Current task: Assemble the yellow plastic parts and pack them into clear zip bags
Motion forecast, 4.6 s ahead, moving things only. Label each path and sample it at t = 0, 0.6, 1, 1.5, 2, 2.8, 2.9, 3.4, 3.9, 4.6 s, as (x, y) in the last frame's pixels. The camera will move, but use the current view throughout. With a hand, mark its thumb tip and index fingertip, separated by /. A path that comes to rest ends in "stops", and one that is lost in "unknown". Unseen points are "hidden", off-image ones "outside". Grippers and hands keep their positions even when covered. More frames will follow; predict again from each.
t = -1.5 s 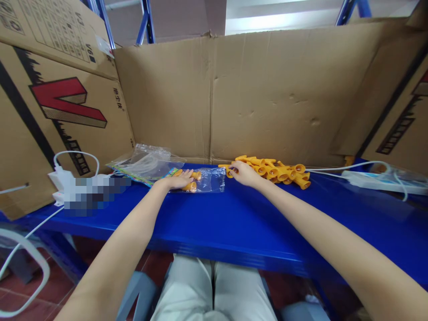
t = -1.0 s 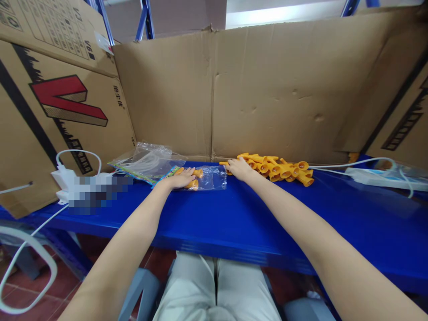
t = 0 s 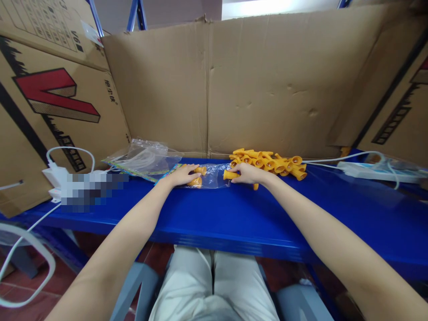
yellow plastic horn piece: (233, 176) (226, 177) (222, 171) (219, 172) (220, 172) (213, 171) (212, 171) (209, 172) (206, 171) (204, 172)
left hand: (202, 174)/(199, 165) (202, 173)/(198, 165) (206, 175)/(201, 166) (207, 175)/(203, 167) (207, 176)/(203, 168) (191, 164)/(194, 168) (191, 164)/(194, 168) (192, 164)/(197, 166) (192, 172)/(191, 166) (193, 172)/(190, 165)
right hand: (232, 181)/(226, 178) (235, 182)/(235, 182) (233, 175)/(231, 175) (231, 174)/(231, 172) (231, 173)/(232, 173) (222, 174)/(221, 173) (220, 175)/(219, 172) (218, 176)/(218, 171) (216, 171)/(213, 169) (212, 181)/(209, 177)

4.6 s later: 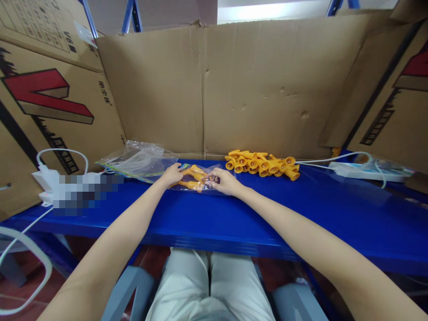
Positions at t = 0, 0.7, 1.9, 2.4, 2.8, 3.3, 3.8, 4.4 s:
yellow plastic horn piece: hidden hidden hidden (230, 163) (229, 160) (221, 148) (234, 167) (231, 179)
left hand: (188, 173)/(186, 166) (187, 173)/(189, 169) (198, 171)/(199, 166) (192, 170)/(192, 165) stops
right hand: (208, 183)/(205, 179) (201, 187)/(196, 187) (208, 185)/(201, 178) (231, 165)/(229, 164) (228, 167)/(224, 166) (226, 145)/(223, 141) (231, 154)/(228, 153) (231, 167)/(226, 166)

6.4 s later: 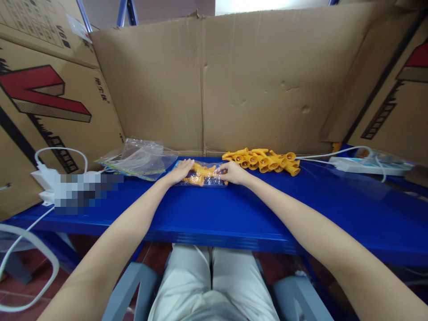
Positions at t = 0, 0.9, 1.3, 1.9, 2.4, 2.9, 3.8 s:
yellow plastic horn piece: hidden hidden hidden hidden hidden (236, 164) (241, 153)
right hand: (215, 177)/(214, 176) (221, 174)/(221, 175) (221, 174)/(227, 180) (215, 177)/(211, 175) (215, 178)/(208, 175) (236, 161)/(233, 160) (236, 154)/(241, 151)

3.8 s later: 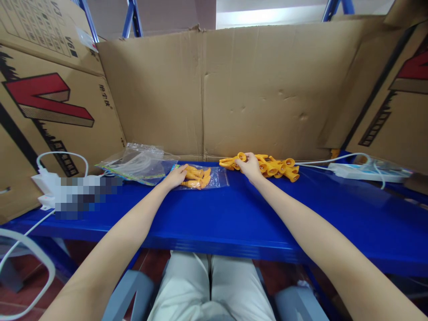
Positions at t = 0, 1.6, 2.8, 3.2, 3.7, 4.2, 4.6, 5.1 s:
yellow plastic horn piece: (241, 159) (222, 177) (209, 181) (209, 181) (208, 181) (207, 183) hidden hidden
left hand: (186, 170)/(189, 165) (192, 168)/(194, 164) (193, 167)/(195, 163) (193, 168)/(195, 164) (193, 161)/(201, 168) unknown
right hand: (236, 159)/(241, 156) (232, 179)/(231, 181) (217, 176)/(215, 175) (220, 177)/(222, 176) (217, 175)/(218, 170) (215, 178)/(218, 173) (215, 179)/(216, 176) (218, 163)/(217, 174)

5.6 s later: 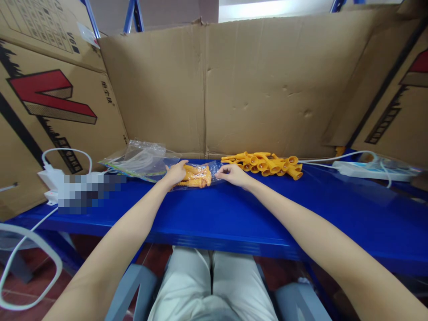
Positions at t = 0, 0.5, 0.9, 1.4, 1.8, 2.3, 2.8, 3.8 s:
clear zip bag with colorful edge: (199, 176) (199, 181) (203, 185) (211, 188) (211, 189) (212, 190) stops
left hand: (183, 169)/(188, 161) (184, 165)/(187, 160) (190, 167)/(190, 160) (200, 168)/(193, 163) (198, 170)/(197, 171) (202, 172)/(201, 170) (198, 173)/(199, 170) (198, 175)/(197, 172)
right hand: (215, 175)/(220, 178) (227, 168)/(229, 170) (226, 167)/(231, 169) (226, 172)/(228, 171) (229, 173)/(229, 171) (229, 170)/(229, 169) (233, 173)/(229, 170) (230, 171)/(232, 176)

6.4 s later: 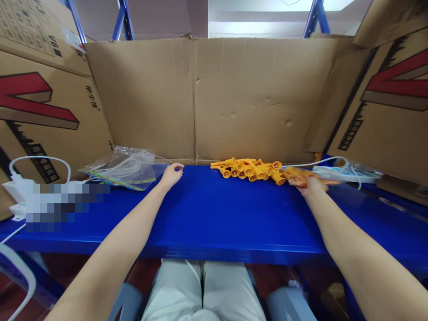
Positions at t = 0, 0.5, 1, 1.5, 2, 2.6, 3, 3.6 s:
empty clear zip bag: (126, 167) (126, 167) (126, 167) (126, 167) (126, 167) (126, 167) (130, 166) (135, 163)
left hand: (180, 172)/(184, 167) (181, 173)/(185, 168) (178, 178)/(177, 172) (169, 178)/(160, 175) (159, 181)/(158, 175) (158, 176)/(159, 170) (162, 177)/(158, 173) (158, 171)/(161, 163)
right hand: (306, 173)/(318, 166) (292, 177)/(305, 172) (290, 171)/(298, 167) (255, 152)/(254, 145) (238, 171)/(235, 164) (228, 175)/(225, 170) (228, 178)/(225, 175) (227, 178)/(224, 174)

